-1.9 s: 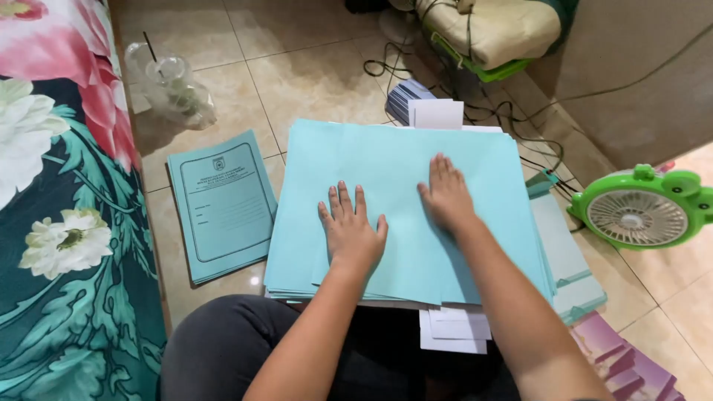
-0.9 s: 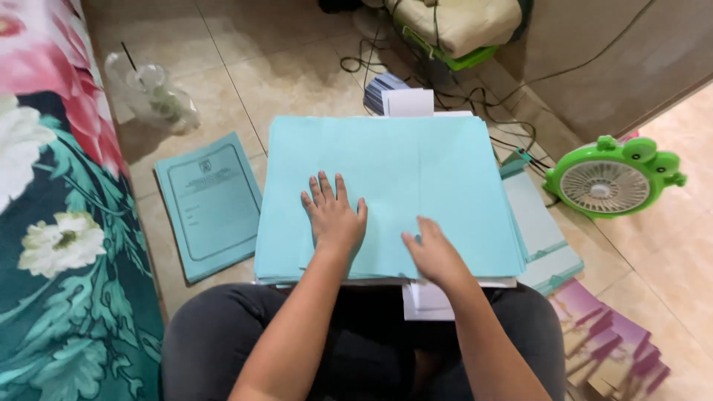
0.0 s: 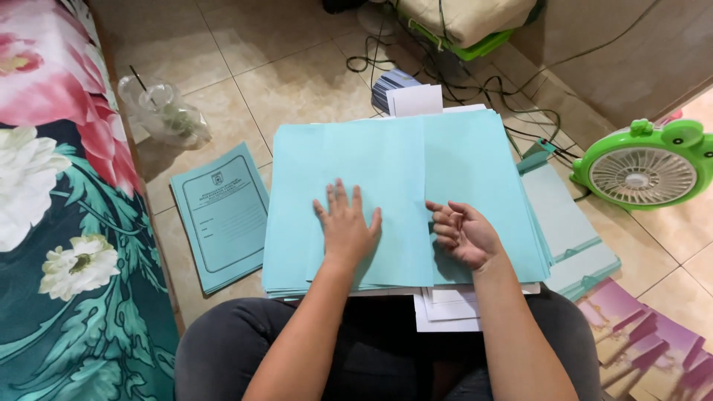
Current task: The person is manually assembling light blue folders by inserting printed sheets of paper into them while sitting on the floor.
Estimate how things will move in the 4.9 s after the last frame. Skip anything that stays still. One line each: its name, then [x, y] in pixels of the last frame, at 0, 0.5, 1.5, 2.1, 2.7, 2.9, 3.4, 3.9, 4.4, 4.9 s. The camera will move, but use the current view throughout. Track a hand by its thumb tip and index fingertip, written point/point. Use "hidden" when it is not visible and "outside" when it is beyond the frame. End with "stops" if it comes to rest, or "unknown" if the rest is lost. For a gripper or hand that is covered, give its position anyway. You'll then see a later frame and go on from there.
light blue paper folder: [373, 200] [391, 186] [214, 146] [239, 196] [243, 197] [247, 199] [240, 205] [223, 211] stops
left hand: [379, 211]/[356, 190] [372, 213]/[386, 195] [179, 208]/[177, 205] [209, 230]/[207, 230] [210, 233]/[207, 236] [220, 236]/[221, 236] [218, 221]/[210, 221] [432, 231]/[434, 215] [481, 268]/[473, 226] [476, 248]/[477, 246]
right hand: [448, 202]/[429, 203] [429, 212]/[412, 201] [267, 186]/[262, 161] [287, 197]/[292, 196] [299, 202]/[303, 208] [296, 206]/[300, 211] [273, 138]/[266, 127] [567, 198]/[563, 194] [550, 211]/[548, 204] [570, 193]/[551, 207]

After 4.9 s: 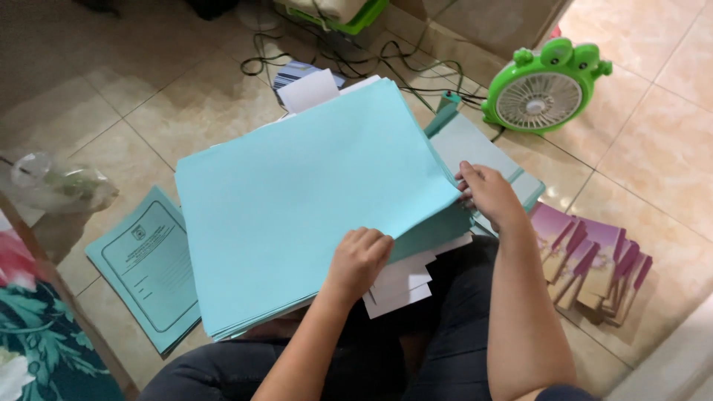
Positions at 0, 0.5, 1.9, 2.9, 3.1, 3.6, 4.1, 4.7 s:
light blue paper folder: [312, 198] [287, 214] [253, 225] [259, 219] [254, 221] [260, 229] [252, 233] [329, 201]
left hand: [391, 245]/[391, 243] [357, 266]/[355, 260] [352, 216]/[345, 191] [327, 209]/[320, 182] [331, 210]/[322, 184] [329, 216]/[323, 192] [322, 204]/[312, 191] [285, 201]/[287, 191]
right hand: [465, 164]/[456, 180] [417, 219]/[404, 195] [385, 250]/[362, 228] [348, 192]/[339, 168] [376, 252]/[372, 217] [365, 216]/[384, 214] [360, 241]/[362, 233] [411, 197]/[412, 192]

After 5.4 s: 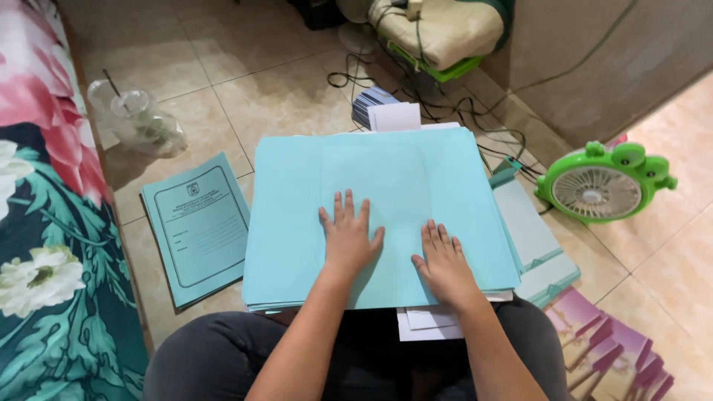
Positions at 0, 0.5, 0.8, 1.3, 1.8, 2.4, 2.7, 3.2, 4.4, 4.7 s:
light blue paper folder: [377, 221] [380, 216] [382, 214] [378, 217] [382, 219] [379, 219] [388, 222] [388, 225] [380, 220] [298, 199]
left hand: [380, 232]/[366, 204] [378, 225]/[357, 199] [377, 221]/[356, 197] [373, 225]/[358, 198] [371, 226]/[356, 199] [373, 227]/[358, 200] [371, 225]/[357, 203] [396, 229]/[388, 220] [317, 224]/[316, 224] [231, 210]/[234, 208]
right hand: [414, 254]/[425, 230] [403, 163]/[413, 143] [407, 192]/[416, 170] [424, 285]/[433, 252] [401, 169]/[414, 148] [419, 264]/[437, 241] [433, 256]/[442, 237] [426, 269]/[426, 236] [433, 248]/[439, 238] [351, 200]/[360, 186]

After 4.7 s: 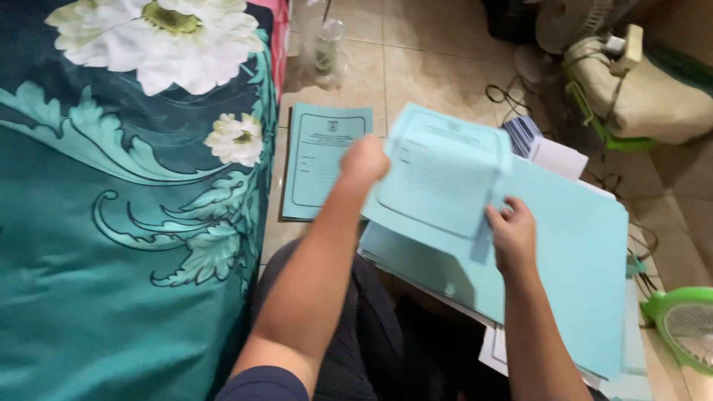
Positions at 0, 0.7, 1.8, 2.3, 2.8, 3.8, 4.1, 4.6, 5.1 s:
light blue paper folder: [441, 182] [347, 154] [344, 155] [344, 154] [336, 154] stops
light blue paper folder: [507, 251] [507, 251] [507, 251] [507, 251] [507, 251] [528, 227] [531, 230] [541, 232] [489, 227]
left hand: [376, 161]/[377, 161] [321, 169]/[313, 165] [316, 176]/[309, 172] [318, 163]/[305, 152] [499, 264]/[500, 251] [540, 331]/[559, 286] [546, 333]/[558, 285] [553, 318]/[558, 316] [529, 322]/[520, 302]
right hand: [491, 207]/[502, 199] [384, 180]/[390, 170] [373, 181]/[386, 177] [431, 111]/[418, 112] [610, 312]/[627, 297] [615, 332]/[623, 338] [626, 333]/[630, 336] [626, 338]/[631, 330] [579, 315]/[583, 295]

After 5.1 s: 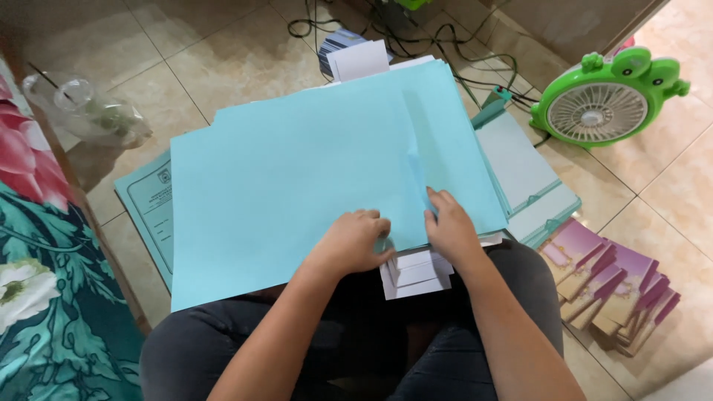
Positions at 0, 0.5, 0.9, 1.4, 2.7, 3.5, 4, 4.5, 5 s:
light blue paper folder: [301, 198] [276, 196] [274, 191] [288, 189] [292, 189] [272, 197] [285, 191] [346, 179] [326, 166]
left hand: [390, 251]/[377, 237] [397, 233]/[397, 200] [392, 223]/[379, 185] [382, 208]/[372, 178] [387, 213]/[377, 180] [367, 202]/[358, 180] [375, 194]/[364, 178] [401, 129]/[432, 91] [299, 166]/[300, 154]
right hand: [429, 213]/[427, 191] [409, 232]/[400, 225] [393, 200]/[387, 172] [363, 112]/[364, 89] [371, 123]/[373, 101] [396, 223]/[405, 196] [403, 214]/[408, 206] [453, 201]/[447, 185] [403, 245]/[396, 215]

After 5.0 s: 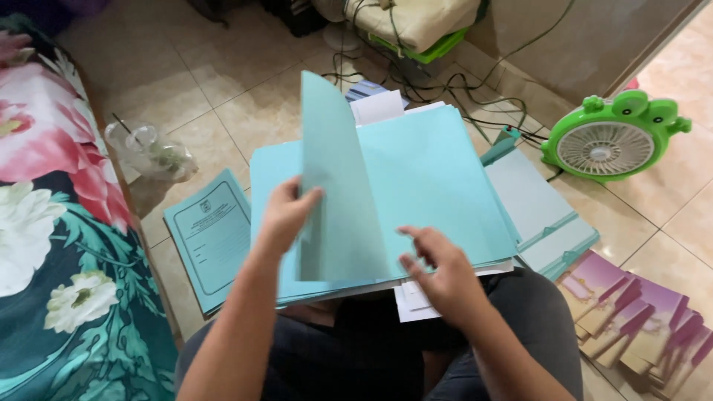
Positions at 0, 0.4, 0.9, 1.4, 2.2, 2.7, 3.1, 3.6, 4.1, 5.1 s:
light blue paper folder: [340, 195] [305, 221] [311, 239] [336, 234] [332, 216] [339, 214] [338, 212] [333, 212] [340, 213] [337, 221]
left hand: [316, 194]/[318, 185] [259, 233]/[255, 232] [263, 239]/[251, 237] [287, 245]/[274, 226] [305, 230]/[295, 211] [340, 234]/[330, 210] [338, 230]/[330, 208] [342, 230]/[334, 207] [339, 232]/[331, 209] [366, 302]/[363, 255]
right hand: [402, 259]/[398, 234] [365, 261]/[372, 240] [357, 270]/[350, 270] [368, 258]/[367, 250] [367, 255]/[378, 226] [357, 174]/[364, 151] [356, 175]/[365, 151] [376, 253]/[385, 226] [352, 162]/[360, 139] [431, 197]/[407, 201]

